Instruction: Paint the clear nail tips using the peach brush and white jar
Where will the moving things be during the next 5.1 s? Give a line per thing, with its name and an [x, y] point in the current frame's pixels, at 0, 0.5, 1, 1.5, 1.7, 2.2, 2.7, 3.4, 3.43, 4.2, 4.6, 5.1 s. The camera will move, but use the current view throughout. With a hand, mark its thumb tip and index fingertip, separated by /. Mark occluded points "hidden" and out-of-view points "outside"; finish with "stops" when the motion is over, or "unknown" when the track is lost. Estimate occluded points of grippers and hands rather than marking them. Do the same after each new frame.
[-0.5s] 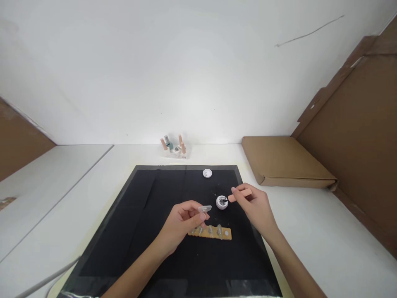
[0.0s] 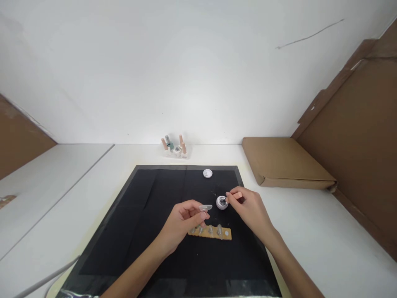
peach-handled nail brush: [235, 196] [231, 200] [229, 203] [237, 194] [238, 196] [233, 209] [232, 213] [232, 213] [232, 212] [234, 216] [236, 211] [235, 217]
clear nail tip on small holder: [206, 208] [208, 209] [208, 208] [207, 209] [208, 211] [212, 217] [212, 219] [213, 219] [213, 219] [214, 221] stops
left hand: [209, 213]/[206, 217] [211, 214]/[206, 217] [211, 214]/[205, 218] [211, 214]/[206, 218] [212, 216]/[207, 221] [214, 222]/[211, 222] [214, 223]/[213, 222] [214, 224]/[211, 225] [214, 224]/[211, 225] [214, 227]/[211, 228] stops
right hand: [228, 193]/[230, 202] [227, 197]/[225, 204] [225, 198]/[227, 208] [231, 185]/[232, 198] [234, 186]/[231, 198] [228, 205]/[224, 209] [224, 211]/[223, 215] [224, 212]/[224, 218] [225, 211]/[224, 217] [227, 213]/[226, 223] [230, 209]/[227, 220] [227, 215]/[225, 225]

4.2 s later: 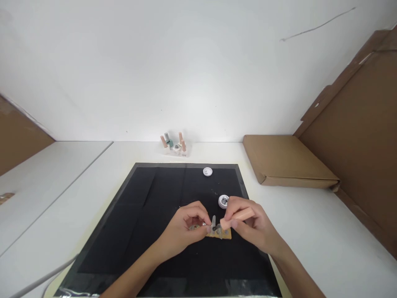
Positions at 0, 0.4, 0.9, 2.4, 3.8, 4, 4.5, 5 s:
peach-handled nail brush: [235, 219] [237, 213] [236, 220] [236, 208] [236, 197] [236, 199] [239, 196] [238, 208]
clear nail tip on small holder: [213, 223] [213, 223] [214, 225] [212, 228] [206, 215] [207, 215] [206, 215] [206, 219]
left hand: [214, 229]/[210, 230] [214, 229]/[210, 231] [214, 231]/[211, 233] [214, 235]/[209, 236] [210, 217]/[204, 220] [210, 217]/[204, 220] [209, 218]/[203, 220] [207, 217]/[201, 220]
right hand: [227, 215]/[226, 225] [231, 212]/[227, 222] [227, 217]/[225, 228] [231, 207]/[226, 220] [230, 196]/[230, 202] [231, 197]/[231, 205] [234, 194]/[236, 201] [233, 202]/[229, 207]

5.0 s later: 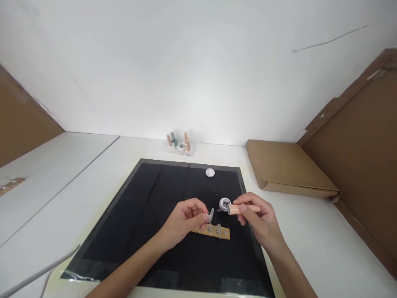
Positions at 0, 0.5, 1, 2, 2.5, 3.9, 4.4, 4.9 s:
peach-handled nail brush: [242, 209] [240, 211] [240, 211] [238, 215] [238, 216] [238, 214] [238, 218] [236, 217]
clear nail tip on small holder: [211, 216] [210, 216] [213, 222] [214, 226] [216, 227] [217, 227] stops
left hand: [212, 214]/[206, 217] [211, 216]/[208, 220] [214, 221]/[212, 227] [218, 222]/[214, 229] [219, 224]/[215, 231] [220, 226]/[211, 226] stops
right hand: [237, 202]/[232, 207] [234, 209]/[231, 210] [234, 210]/[231, 212] [231, 214]/[228, 221] [231, 213]/[229, 222] [231, 212]/[230, 221] [230, 215]/[230, 225] [228, 215]/[230, 228]

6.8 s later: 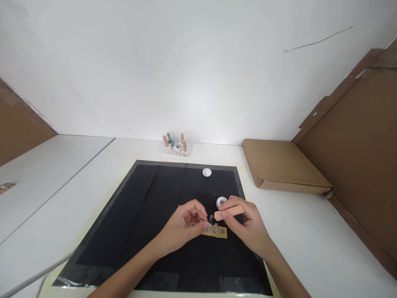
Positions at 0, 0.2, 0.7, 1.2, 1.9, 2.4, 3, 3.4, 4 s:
left hand: [212, 222]/[205, 221] [211, 223]/[204, 221] [210, 226]/[200, 224] [209, 227]/[199, 224] [207, 228]/[198, 224] stops

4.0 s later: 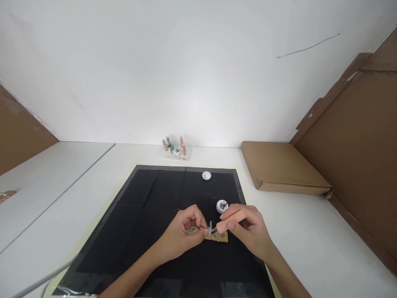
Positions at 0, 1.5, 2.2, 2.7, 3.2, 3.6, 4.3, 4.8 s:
clear nail tip on small holder: [210, 228] [210, 228] [210, 228] [209, 224] [209, 222] [207, 220] stops

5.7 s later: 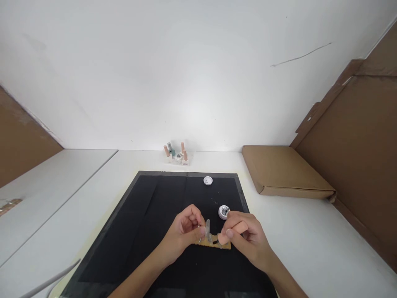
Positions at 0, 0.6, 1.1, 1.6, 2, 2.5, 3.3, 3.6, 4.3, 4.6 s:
peach-handled nail brush: [231, 233] [229, 231] [232, 235] [231, 227] [230, 226] [231, 230] [233, 225] [231, 224] [232, 222] [241, 209]
right hand: [225, 226]/[222, 240] [224, 230]/[221, 238] [223, 228]/[223, 244] [224, 226]/[220, 232] [224, 224]/[220, 228] [224, 221]/[222, 236] [227, 215]/[223, 230] [226, 217]/[221, 230] [225, 214]/[223, 230] [237, 201]/[234, 217]

